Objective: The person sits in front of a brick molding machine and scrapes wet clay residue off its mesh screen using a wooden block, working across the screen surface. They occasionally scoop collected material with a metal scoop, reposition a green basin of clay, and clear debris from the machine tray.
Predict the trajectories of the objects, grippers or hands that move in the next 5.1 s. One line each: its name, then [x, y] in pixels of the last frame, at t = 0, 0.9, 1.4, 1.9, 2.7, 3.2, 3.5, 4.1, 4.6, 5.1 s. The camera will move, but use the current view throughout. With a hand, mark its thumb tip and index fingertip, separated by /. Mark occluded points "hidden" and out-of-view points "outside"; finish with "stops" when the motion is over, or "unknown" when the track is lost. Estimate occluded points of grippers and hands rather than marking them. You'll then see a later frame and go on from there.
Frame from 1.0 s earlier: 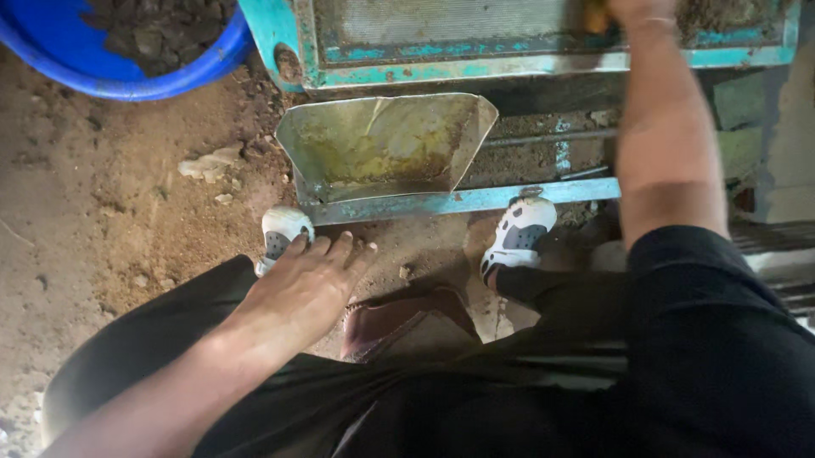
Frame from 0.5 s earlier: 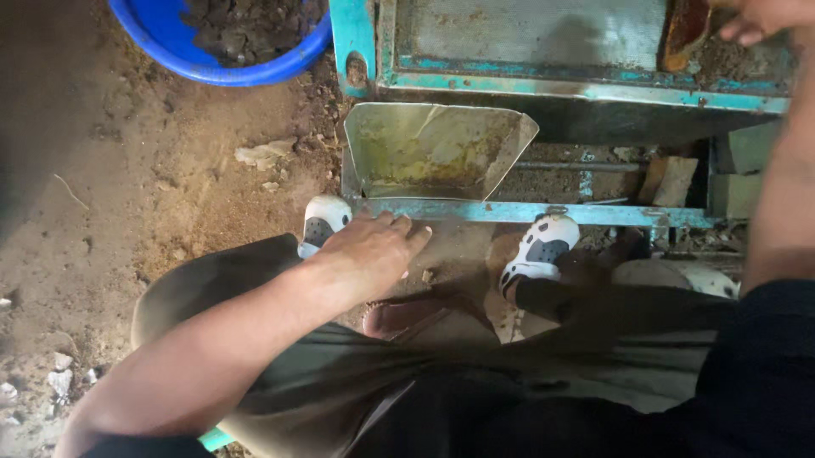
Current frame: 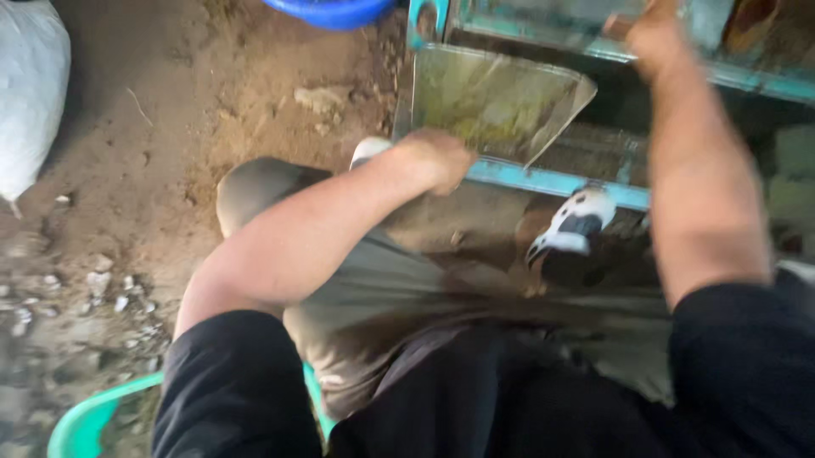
left hand: [444, 182]/[456, 171] [468, 198]/[478, 190] [468, 189]/[479, 183] [460, 172]/[473, 165] [468, 175]/[481, 168] [455, 181]/[474, 170] stops
right hand: [606, 20]/outside [561, 183]/[556, 140] [548, 180]/[547, 147] [533, 183]/[526, 150] [534, 193]/[526, 157] [530, 194]/[522, 160] stops

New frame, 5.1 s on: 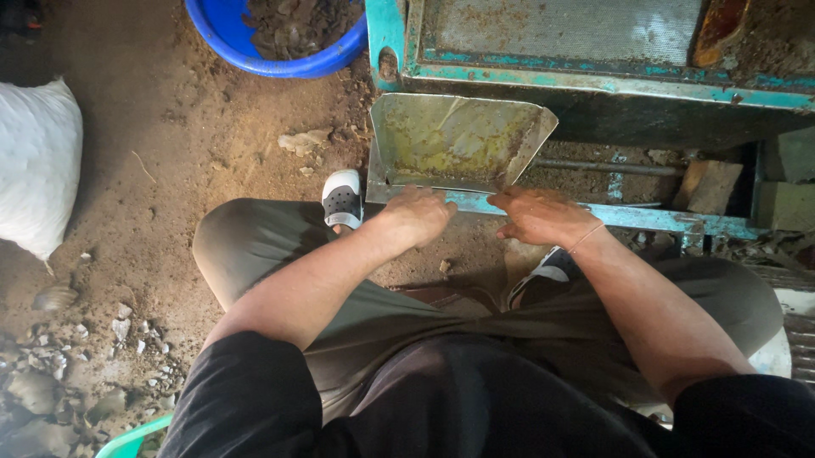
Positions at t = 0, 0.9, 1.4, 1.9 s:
left hand: [424, 227]/[447, 208] [432, 224]/[448, 211] [428, 228]/[447, 211] [454, 220]/[457, 213]
right hand: [500, 238]/[490, 201] [499, 238]/[489, 203] [498, 238]/[488, 202] [537, 165]/[532, 128]

